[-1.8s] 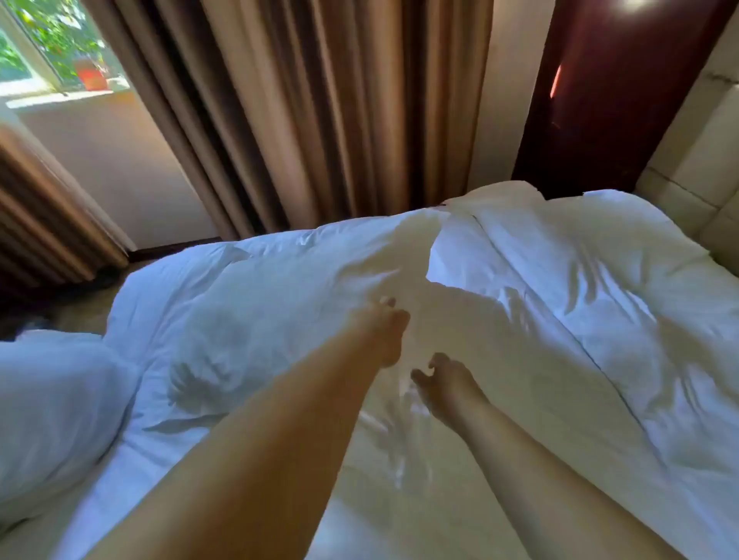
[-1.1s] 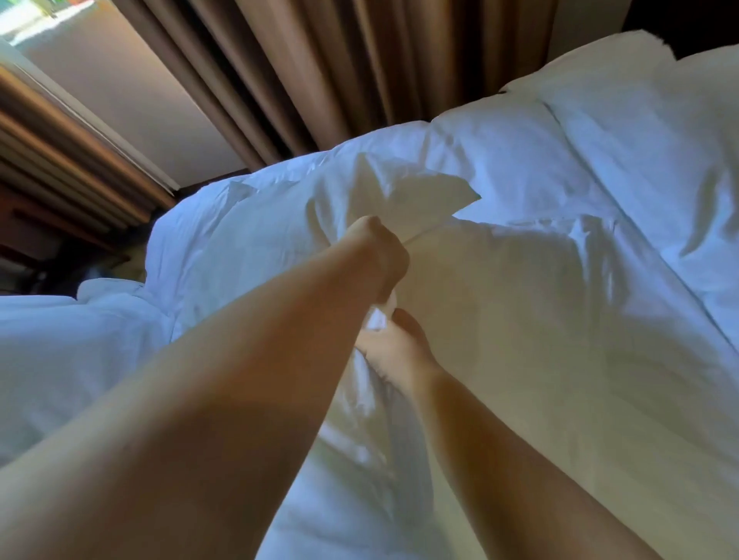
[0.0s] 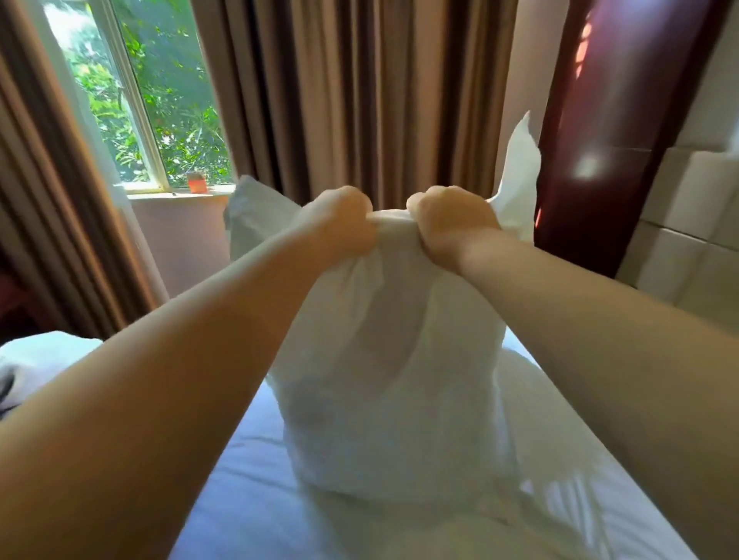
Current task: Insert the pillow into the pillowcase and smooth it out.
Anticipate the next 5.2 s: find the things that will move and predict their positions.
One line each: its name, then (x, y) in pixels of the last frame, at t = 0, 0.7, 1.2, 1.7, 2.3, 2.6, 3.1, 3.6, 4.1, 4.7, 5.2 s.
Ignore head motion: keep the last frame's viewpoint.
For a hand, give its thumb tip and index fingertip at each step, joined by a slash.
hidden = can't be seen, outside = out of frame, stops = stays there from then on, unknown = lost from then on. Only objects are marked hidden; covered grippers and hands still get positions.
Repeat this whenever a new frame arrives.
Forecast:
white pillow in flanged pillowcase: (393, 352) (327, 490) (410, 459) outside outside outside outside outside outside (727, 237) outside
left hand: (362, 229)/(359, 238) (325, 431)/(312, 388) (400, 354)/(394, 345) outside outside outside outside outside outside (686, 197)/(691, 185) outside
right hand: (432, 211)/(420, 215) (375, 376)/(382, 378) (471, 348)/(464, 349) outside outside outside outside outside outside outside outside

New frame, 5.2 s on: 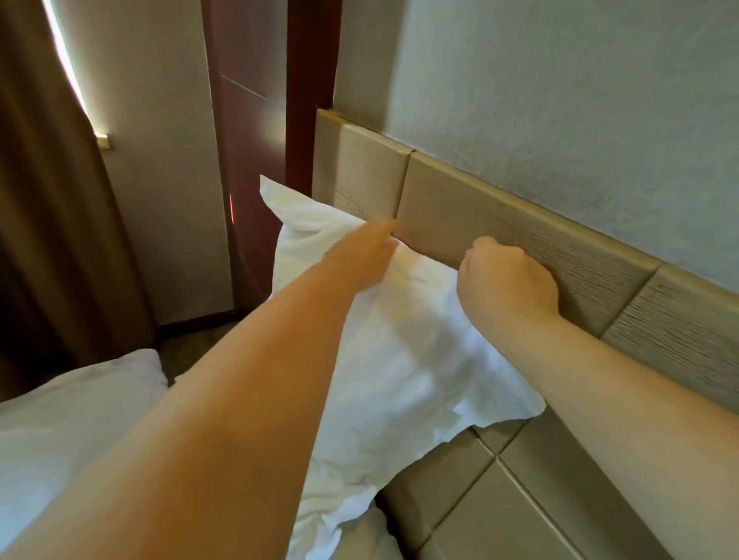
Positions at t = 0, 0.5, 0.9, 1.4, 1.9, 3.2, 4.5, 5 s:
white pillow in flanged pillowcase: (387, 364) (371, 353) (371, 353) (299, 448) (293, 459) (337, 426) (335, 406) (335, 406)
left hand: (392, 238)/(396, 231) (249, 369)/(256, 358) (211, 519)/(203, 536) (243, 483)/(252, 506) (193, 504)/(203, 507) (327, 288)/(320, 281) unknown
right hand: (479, 250)/(483, 255) (316, 414)/(319, 412) (276, 551)/(304, 517) (286, 537)/(305, 518) (245, 552)/(260, 540) (412, 365)/(416, 357) unknown

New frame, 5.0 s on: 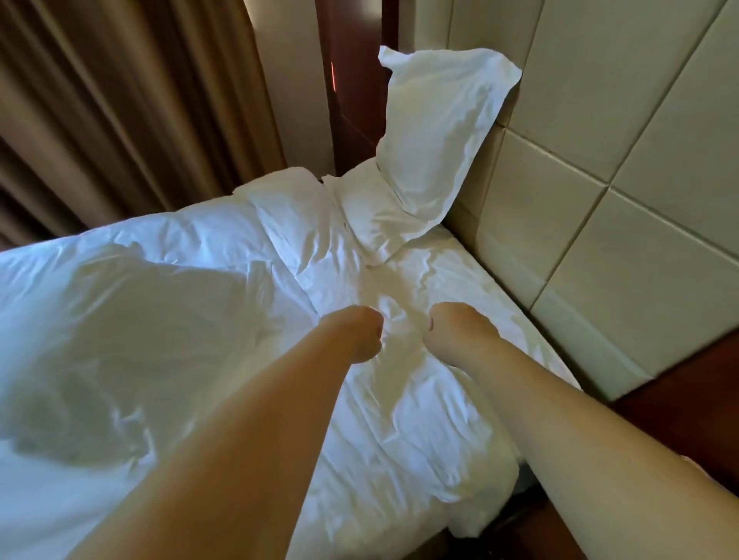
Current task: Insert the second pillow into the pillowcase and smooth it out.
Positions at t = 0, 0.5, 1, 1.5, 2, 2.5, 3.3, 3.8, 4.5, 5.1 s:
white pillow in flanged pillowcase: (127, 352) (127, 352) (127, 352) (135, 346) (132, 347) (68, 454) outside (11, 498) (110, 434) (97, 430)
left hand: (370, 336)/(373, 336) outside/(18, 552) outside/(3, 508) (159, 409)/(146, 426) (136, 422)/(140, 430) outside outside outside (46, 401)/(48, 378) (29, 404)/(35, 395)
right hand: (438, 329)/(441, 333) (58, 542)/outside (85, 452)/(104, 453) (149, 403)/(196, 383) (169, 411)/(173, 412) outside outside (46, 409)/(53, 408) (98, 366)/(96, 340) (81, 359)/(83, 359)

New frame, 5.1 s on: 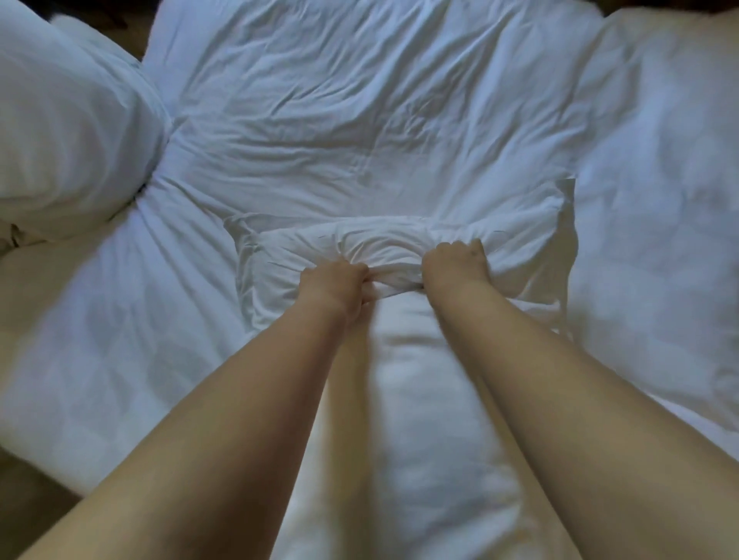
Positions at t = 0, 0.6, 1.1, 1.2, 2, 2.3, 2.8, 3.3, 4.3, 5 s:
white pillow in flanged pillowcase: (416, 387) (381, 471) hidden hidden hidden hidden hidden hidden hidden hidden
left hand: (360, 292)/(363, 274) (374, 324)/(384, 359) unknown
right hand: (437, 269)/(428, 259) (407, 378)/(399, 363) unknown

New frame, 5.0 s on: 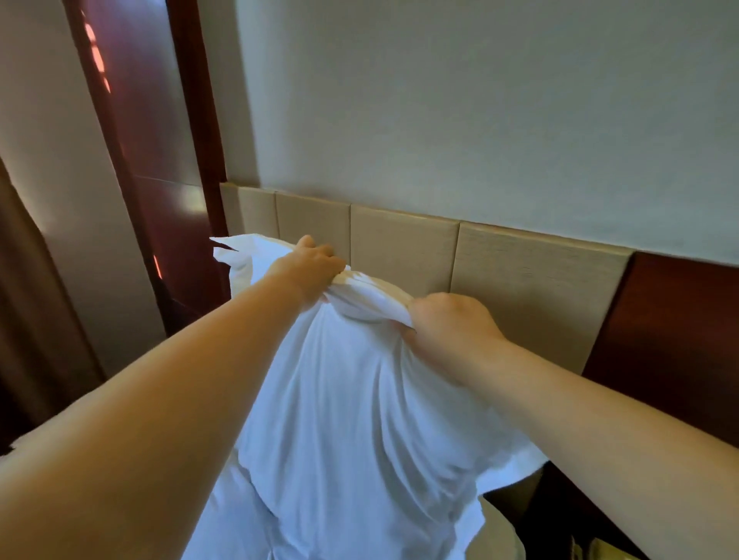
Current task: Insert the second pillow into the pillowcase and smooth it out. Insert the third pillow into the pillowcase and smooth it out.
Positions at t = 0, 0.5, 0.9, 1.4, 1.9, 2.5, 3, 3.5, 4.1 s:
white pillow in flanged pillowcase: (358, 421) (409, 375) (405, 386) (414, 392) stops
left hand: (327, 279)/(338, 262) (384, 284)/(391, 284) (395, 287)/(391, 293) (368, 318)/(374, 315) (298, 475)/(307, 458) (255, 490)/(266, 472) (328, 436)/(325, 430) (323, 482)/(318, 480) (287, 496)/(283, 504)
right hand: (398, 309)/(407, 312) (455, 292)/(452, 298) (449, 323)/(446, 320) (406, 328)/(399, 325) (333, 475)/(320, 473) (315, 461)/(314, 463) (349, 406)/(347, 410) (367, 441)/(367, 444) (321, 481)/(314, 486)

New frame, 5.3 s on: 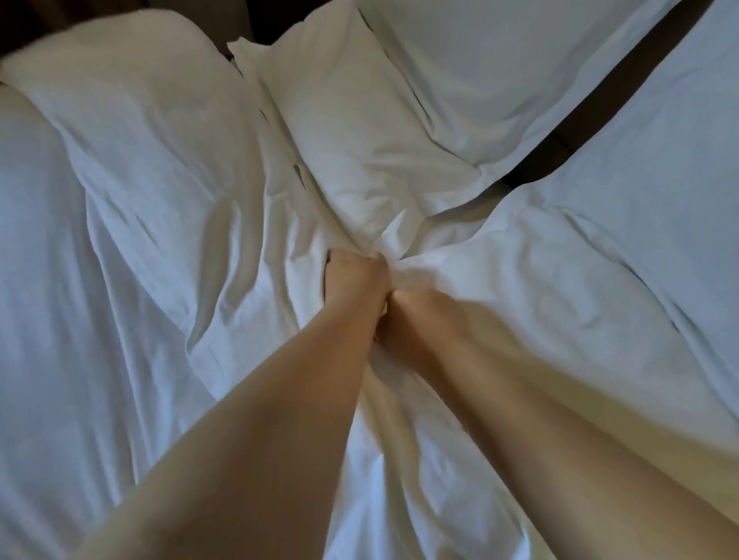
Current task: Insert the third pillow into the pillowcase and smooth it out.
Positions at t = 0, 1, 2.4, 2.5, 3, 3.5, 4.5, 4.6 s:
white pillow in flanged pillowcase: (450, 92) (441, 120) (414, 65) stops
white pillow in flanged pillowcase: (624, 312) (538, 288) outside outside outside outside outside outside
left hand: (364, 256)/(351, 258) (311, 246)/(300, 245) outside outside outside outside unknown
right hand: (386, 310)/(393, 322) (327, 275)/(323, 268) outside outside outside outside unknown

